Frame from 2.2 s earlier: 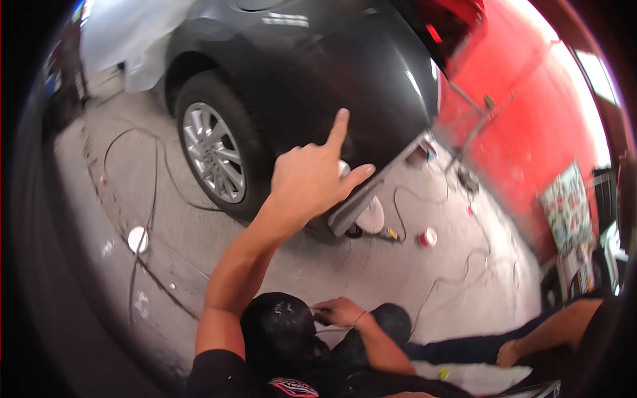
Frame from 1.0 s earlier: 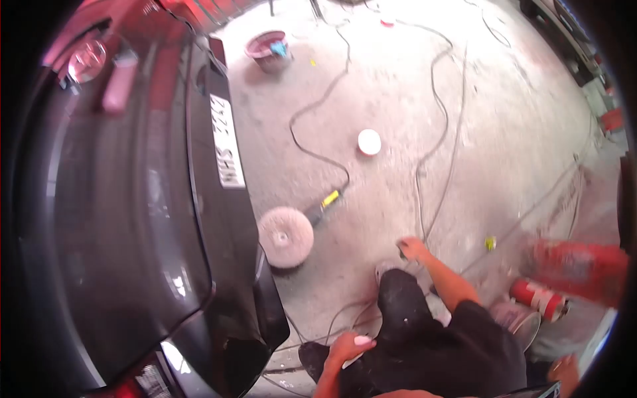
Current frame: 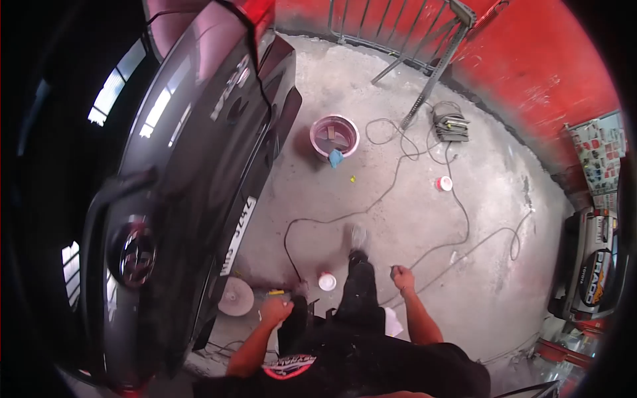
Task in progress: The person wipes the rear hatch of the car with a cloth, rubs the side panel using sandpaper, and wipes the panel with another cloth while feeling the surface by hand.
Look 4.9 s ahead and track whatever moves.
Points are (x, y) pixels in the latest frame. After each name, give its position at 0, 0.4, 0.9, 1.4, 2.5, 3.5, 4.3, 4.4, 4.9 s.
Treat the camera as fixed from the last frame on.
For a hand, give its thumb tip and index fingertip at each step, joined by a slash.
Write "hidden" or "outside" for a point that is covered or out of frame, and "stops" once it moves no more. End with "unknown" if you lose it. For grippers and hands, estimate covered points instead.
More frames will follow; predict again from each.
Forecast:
white cloth: (300, 297) (328, 247) (344, 276) (335, 273) (440, 180) hidden (409, 183) stops
dark green sandpaper: (394, 272) (351, 150) (371, 186) (387, 214) hidden (396, 160) (344, 142) (352, 152) (392, 207)
light blue microfiber cloth: (335, 157) (335, 157) (335, 157) (335, 157) (335, 157) (342, 160) (388, 196) (392, 207) (405, 336)
left hand: (294, 304)/(283, 309) (327, 233)/(322, 237) (336, 269)/(331, 269) (334, 271)/(333, 273) (400, 228)/(397, 231) (341, 159)/(338, 159) (382, 197)/(384, 194) (384, 207)/(386, 203) (395, 339)/(394, 339)
right hand: (393, 267)/(392, 267) (350, 148)/(349, 147) (372, 183)/(367, 172) (391, 221)/(385, 212) (435, 182)/(442, 185) (396, 164)/(392, 156) (340, 143)/(339, 142) (349, 149)/(346, 147) (391, 210)/(386, 206)

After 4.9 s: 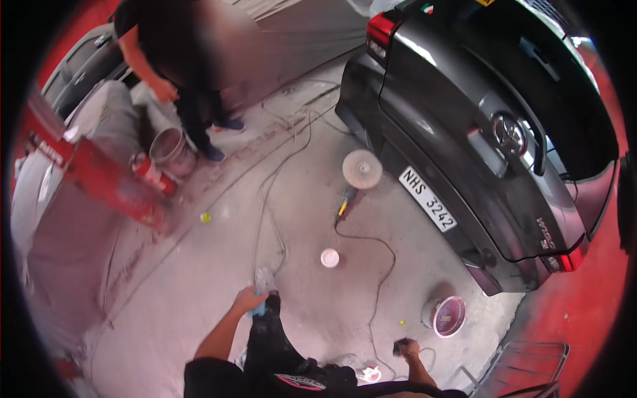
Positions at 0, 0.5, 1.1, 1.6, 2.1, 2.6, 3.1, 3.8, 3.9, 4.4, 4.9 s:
dark green sandpaper: (400, 347) (345, 291) (335, 165) (287, 112) (315, 106) (308, 112) (352, 55) (350, 79) (352, 63) (350, 61) (356, 51)
light blue microfiber cloth: (259, 304) (244, 174) (290, 71) (322, 48) (328, 79) (333, 107) (334, 110) (335, 115) (328, 110) (336, 114) (335, 113)
left hand: (270, 293)/(262, 291) (251, 155)/(250, 164) (294, 64)/(293, 68) (323, 43)/(323, 46) (318, 78)/(320, 81) (326, 104)/(329, 107) (325, 104)/(324, 107) stops
right hand: (400, 345)/(403, 342) (346, 282)/(349, 286) (337, 160)/(335, 162) (292, 113)/(294, 118) (317, 106)/(317, 111) (307, 110)/(308, 114) (355, 61)/(358, 55) (351, 81)/(357, 77) (354, 70)/(359, 65) (355, 67)/(359, 59) (358, 63)/(363, 57)

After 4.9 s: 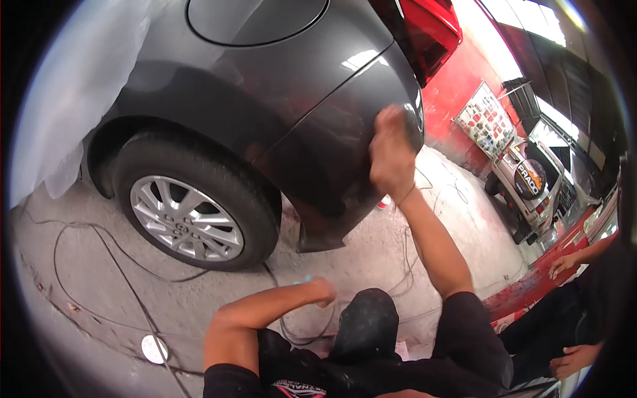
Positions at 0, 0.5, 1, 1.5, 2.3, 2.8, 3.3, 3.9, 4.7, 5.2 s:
dark green sandpaper: (406, 127) (344, 193) (345, 171) (412, 134) (382, 157) (421, 123) (370, 189) (415, 171) (382, 128) (373, 153)
light blue microfiber cloth: (308, 280) (311, 278) (310, 279) (305, 281) (306, 304) (304, 305) (296, 303) (294, 304) hidden hidden
left hand: (319, 302)/(321, 301) (319, 304)/(321, 302) (320, 304)/(323, 303) (316, 302)/(320, 301) (317, 306)/(316, 305) (319, 308)/(316, 305) (315, 308)/(308, 303) (312, 310)/(306, 305) (318, 308)/(314, 303) (311, 306)/(311, 303)
right hand: (364, 159)/(365, 131) (331, 171)/(333, 148) (318, 194)/(309, 173) (364, 154)/(374, 126) (355, 158)/(365, 129) (373, 140)/(383, 111) (368, 188)/(373, 166) (382, 175)/(391, 155) (364, 147)/(364, 120) (354, 154)/(353, 127)

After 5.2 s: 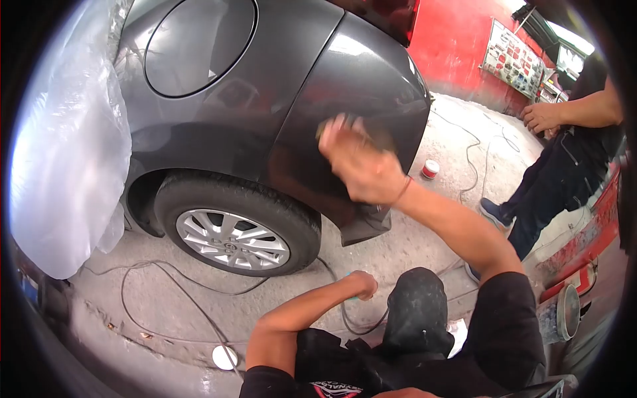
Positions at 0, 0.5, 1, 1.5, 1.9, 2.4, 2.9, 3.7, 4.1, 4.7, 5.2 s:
dark green sandpaper: (364, 137) (394, 75) (380, 188) (429, 112) (393, 94) (435, 195) (453, 211) (472, 234) (472, 231) (450, 184) (384, 162)
light blue microfiber cloth: hidden hidden hidden hidden (354, 270) (366, 226) (330, 180) (339, 188) (355, 73) (385, 204) (134, 281)
left hand: (363, 296)/(364, 293) (364, 299)/(362, 294) (362, 299)/(362, 296) (361, 296)/(363, 294) (366, 294)/(369, 291) (355, 230)/(357, 209) (320, 177)/(329, 153) (320, 192)/(307, 167) (332, 62)/(304, 28) (369, 184)/(372, 164) (112, 278)/(92, 262)
right hand: (345, 145)/(332, 119) (352, 115)/(341, 82) (374, 175)/(362, 154) (393, 136)/(393, 109) (364, 119)/(358, 92) (415, 207)/(413, 185) (438, 211)/(440, 194) (459, 231)/(464, 216) (456, 230)/(461, 214) (414, 206)/(418, 179) (360, 168)/(360, 138)

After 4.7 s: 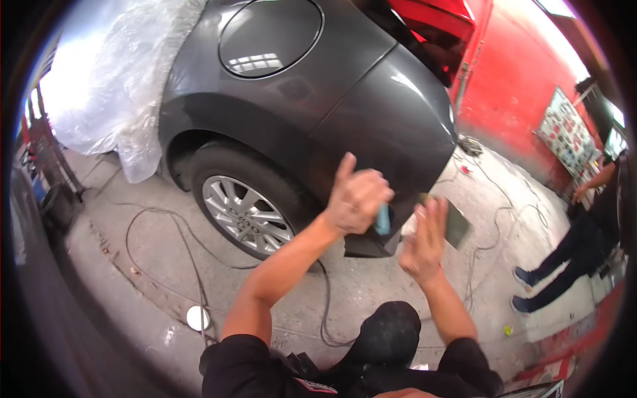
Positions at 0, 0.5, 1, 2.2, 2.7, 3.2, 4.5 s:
dark green sandpaper: (450, 221) (397, 183) (411, 126) (434, 172) (426, 148) (409, 199) (365, 162)
light blue microfiber cloth: (382, 217) (155, 197) (168, 202) (183, 193) (191, 192) (191, 188) (182, 184)
left hand: (374, 196)/(381, 179) (139, 188)/(126, 171) (191, 191)/(144, 183) (168, 188)/(168, 149) (179, 165)/(160, 147) (170, 178)/(168, 146) (175, 167)/(159, 146)
right hand: (412, 231)/(421, 206) (375, 184)/(382, 157) (375, 151)/(374, 124) (398, 178)/(406, 151) (395, 159)/(400, 132) (395, 206)/(390, 184) (361, 164)/(357, 134)

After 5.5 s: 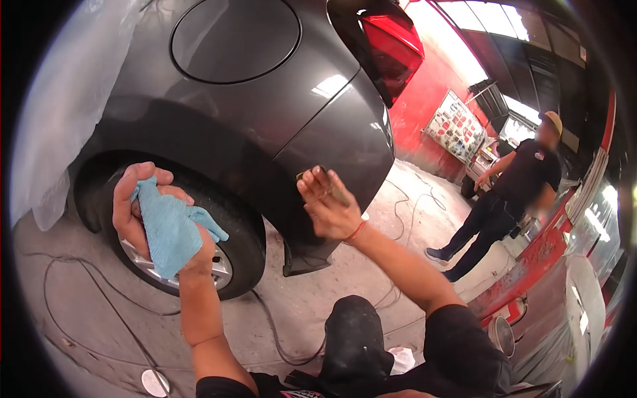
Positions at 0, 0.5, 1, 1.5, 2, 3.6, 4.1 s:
dark green sandpaper: (326, 185) (396, 150) (357, 206) (366, 181) (383, 155) (384, 172) (354, 250)
light blue microfiber cloth: (173, 227) (182, 228) (178, 222) (182, 225) (150, 225) (203, 205) (345, 147)
left hand: (159, 200)/(132, 171) (170, 193)/(142, 166) (165, 184)/(141, 166) (170, 183)/(143, 164) (127, 197)/(113, 166) (197, 171)/(170, 150) (340, 131)/(337, 99)
right hand: (317, 182)/(316, 153) (352, 170)/(359, 140) (339, 211)/(342, 186) (344, 194)/(348, 165) (340, 164)/(350, 138) (357, 182)/(361, 159) (341, 269)/(336, 251)

